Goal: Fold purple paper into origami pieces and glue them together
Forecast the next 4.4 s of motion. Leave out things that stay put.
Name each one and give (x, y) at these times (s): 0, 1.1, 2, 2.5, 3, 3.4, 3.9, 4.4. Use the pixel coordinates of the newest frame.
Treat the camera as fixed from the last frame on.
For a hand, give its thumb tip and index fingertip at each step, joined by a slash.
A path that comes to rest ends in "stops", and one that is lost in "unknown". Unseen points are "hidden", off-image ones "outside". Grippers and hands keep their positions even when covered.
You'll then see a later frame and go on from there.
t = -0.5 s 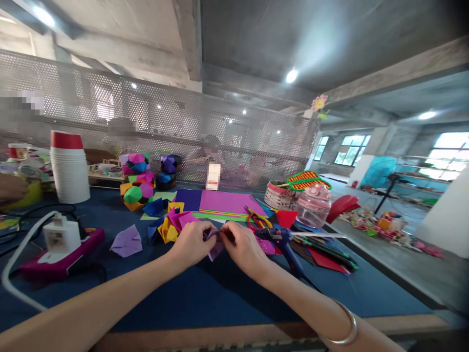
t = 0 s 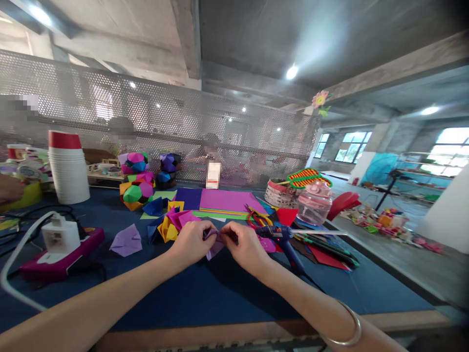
left hand: (213, 234)/(217, 239) (210, 230)/(213, 233) (220, 222)/(217, 230) (224, 228)/(218, 233) (220, 234)/(215, 240) (217, 235)/(213, 243) (220, 235)/(220, 239) (217, 239)/(219, 241)
right hand: (224, 235)/(221, 238) (228, 222)/(219, 226) (225, 233)/(230, 240) (225, 234)/(229, 240) (225, 237)/(230, 244) stops

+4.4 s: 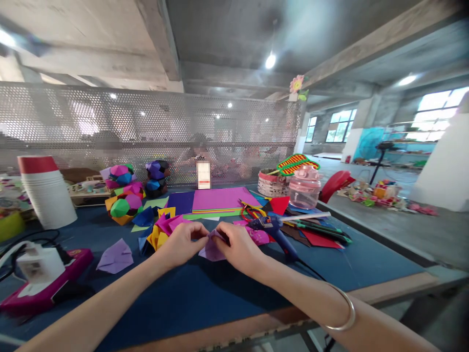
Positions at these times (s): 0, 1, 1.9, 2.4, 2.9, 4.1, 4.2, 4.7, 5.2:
light purple origami piece: (212, 247) (209, 240) (212, 237) (216, 234) (216, 237) stops
left hand: (208, 239)/(211, 241) (213, 222)/(218, 228) (205, 226)/(207, 218) (210, 231)/(206, 237) (211, 225)/(213, 231) (211, 242)/(206, 241) (211, 241)/(206, 241) (213, 233)/(210, 228) (216, 231)/(209, 233)
right hand: (217, 238)/(220, 242) (212, 231)/(213, 235) (220, 219)/(215, 222) (213, 227)/(216, 234) (211, 226)/(207, 221) (207, 232)/(206, 222) (210, 225)/(206, 222) (210, 228)/(206, 224) (208, 230)/(205, 225)

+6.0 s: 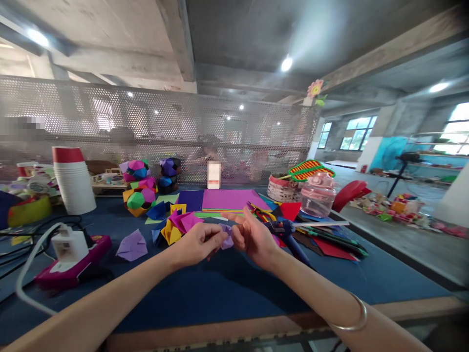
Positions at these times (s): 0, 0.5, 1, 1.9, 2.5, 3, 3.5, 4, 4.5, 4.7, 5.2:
left hand: (230, 236)/(220, 249) (222, 217)/(217, 231) (225, 233)/(218, 236) (225, 226)/(224, 228) (228, 230)/(227, 230) (227, 240)/(220, 240) (227, 240)/(220, 241) (227, 235)/(228, 234) (225, 233)/(223, 240) (222, 225)/(221, 235) (229, 258)/(241, 258)
right hand: (243, 205)/(222, 216) (235, 214)/(212, 224) (236, 214)/(218, 218) (227, 221)/(214, 223) (225, 223)/(215, 218) (220, 238)/(212, 224) (218, 236)/(215, 222) (223, 236)/(225, 215) (220, 239)/(223, 217) (224, 232)/(224, 217) (234, 220)/(226, 220)

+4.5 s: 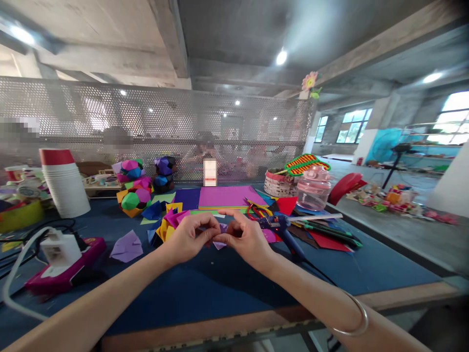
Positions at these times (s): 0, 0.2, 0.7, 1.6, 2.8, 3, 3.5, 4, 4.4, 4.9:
left hand: (220, 230)/(217, 237) (216, 222)/(216, 232) (224, 255)/(236, 254) (207, 252)/(210, 254) (218, 266)/(222, 272) (218, 269)/(219, 274) (244, 342)/(235, 350) (235, 256)/(232, 276) (224, 234)/(222, 251) (229, 269)/(226, 274)
right hand: (214, 236)/(218, 214) (218, 229)/(219, 214) (229, 217)/(221, 217) (229, 218)/(220, 218) (226, 219)/(219, 218) (227, 219)/(219, 219) (226, 220)/(217, 221) (227, 221)/(221, 222) (217, 237)/(221, 237) (224, 230)/(230, 245)

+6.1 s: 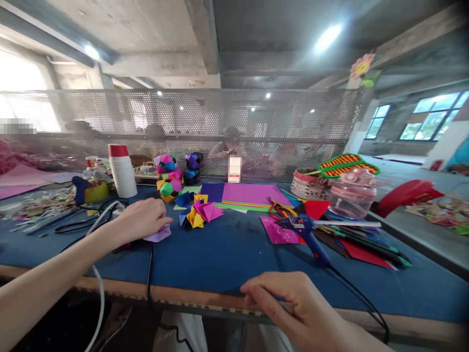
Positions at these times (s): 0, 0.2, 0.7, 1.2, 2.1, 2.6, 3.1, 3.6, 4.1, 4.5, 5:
light purple origami piece: (159, 227) (170, 224) stops
magenta folded paper piece: (211, 212) (211, 212) (211, 212) (217, 220) (245, 217) (246, 213) (248, 214) (248, 214) (246, 213) (245, 214) (241, 216)
magenta folded paper piece: (200, 208) (200, 208) (200, 208) (207, 210) (216, 211) (222, 196) (239, 211) (238, 214) (236, 211) (238, 214) (232, 215)
left hand: (173, 218)/(162, 224) (182, 214)/(176, 216) (211, 205)/(215, 203) unknown
right hand: (252, 294)/(241, 305) (246, 284)/(236, 282) (234, 220)/(227, 213) (229, 223)/(225, 218) (250, 217)/(238, 212) (249, 214)/(238, 208) (249, 215)/(243, 212) (247, 214)/(246, 212) (248, 214)/(251, 215) (247, 212)/(249, 215) (240, 215)/(248, 221)

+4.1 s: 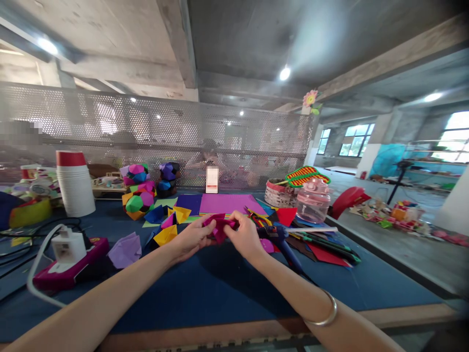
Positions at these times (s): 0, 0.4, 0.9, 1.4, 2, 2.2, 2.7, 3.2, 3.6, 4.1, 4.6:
magenta folded paper piece: (224, 226) (223, 226) (218, 230) (213, 229) (218, 230) (218, 230) (216, 229) (216, 231) (215, 237) stops
magenta folded paper piece: (213, 225) (215, 228) (209, 230) (207, 229) (210, 231) (211, 231) (209, 228) (209, 230) (209, 237) stops
left hand: (221, 219)/(225, 218) (219, 218)/(227, 221) (221, 223)/(221, 224) (219, 222)/(218, 223) (221, 228)/(223, 218) (216, 232)/(219, 228) (209, 226)/(209, 225) (212, 231)/(211, 227) (216, 227)/(216, 225) (217, 224)/(214, 223) (214, 226)/(214, 225)
right hand: (226, 226)/(228, 227) (224, 224)/(226, 227) (218, 228)/(226, 234) (223, 227)/(228, 233) (220, 231)/(219, 233) (221, 231)/(223, 234) (212, 234)/(214, 234) (220, 231)/(222, 229) (221, 233)/(220, 232) (220, 228)/(216, 220) (219, 231)/(217, 231)

